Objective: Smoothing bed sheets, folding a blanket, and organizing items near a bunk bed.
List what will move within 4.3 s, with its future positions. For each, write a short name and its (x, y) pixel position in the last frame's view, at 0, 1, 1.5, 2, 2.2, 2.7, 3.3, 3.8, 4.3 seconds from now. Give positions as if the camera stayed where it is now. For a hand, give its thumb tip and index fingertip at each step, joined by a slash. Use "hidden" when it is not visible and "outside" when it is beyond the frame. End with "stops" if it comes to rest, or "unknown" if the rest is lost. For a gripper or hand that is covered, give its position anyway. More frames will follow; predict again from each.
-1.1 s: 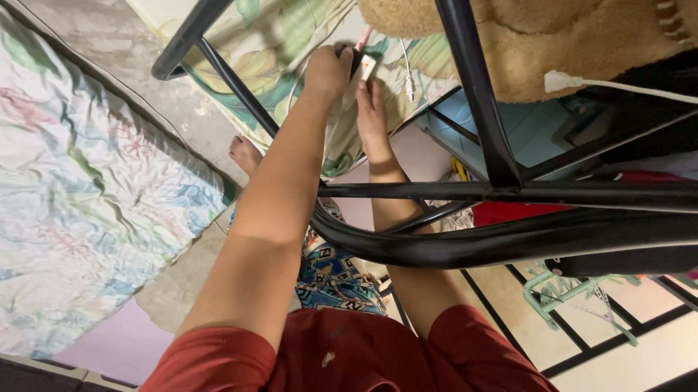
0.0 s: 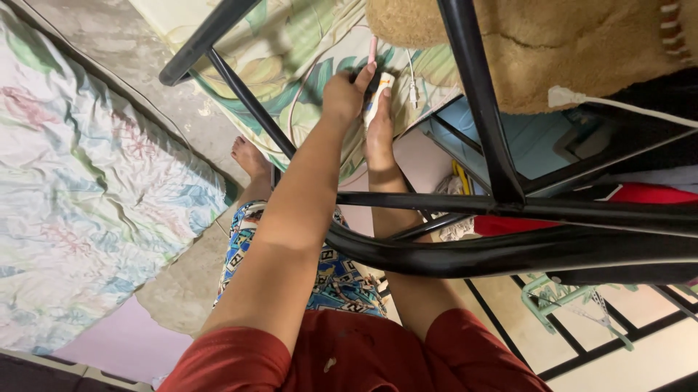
black charger with pink cable: (369, 74) (345, 57) (338, 59) (325, 190) (298, 303) outside (257, 236) (240, 376) (145, 187)
white and orange power strip: (378, 94) (386, 87) (396, 92) stops
left hand: (374, 64)/(355, 84) (341, 39)/(339, 66) (323, 37)/(332, 55) (317, 156)/(325, 162) (291, 272)/(313, 241) outside/(178, 354) (241, 192)/(292, 166) (238, 217)/(347, 261) (7, 111)/(198, 176)
right hand: (389, 91)/(374, 83) (394, 86)/(389, 84) (384, 186)/(382, 174) (377, 284)/(398, 287) (292, 170)/(323, 124) (277, 115)/(324, 78) (452, 215)/(434, 207) outside (250, 214)/(266, 189)

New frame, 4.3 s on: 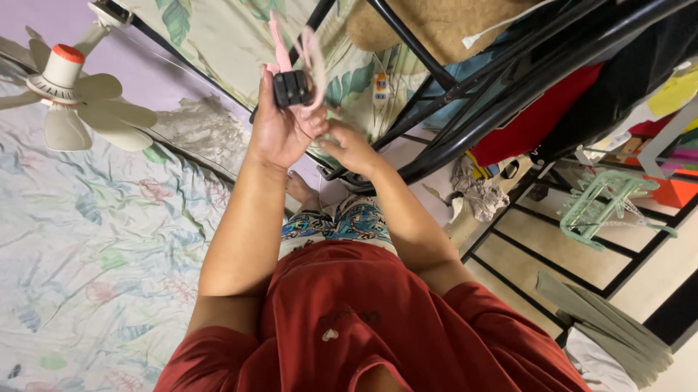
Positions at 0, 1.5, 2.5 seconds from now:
black charger with pink cable: (291, 88) (344, 52) (309, 89)
left hand: (259, 69)/(307, 77) (309, 144)/(303, 138) (287, 135)/(290, 138)
right hand: (318, 143)/(321, 133) (342, 61)/(348, 53) (299, 161)/(294, 152)

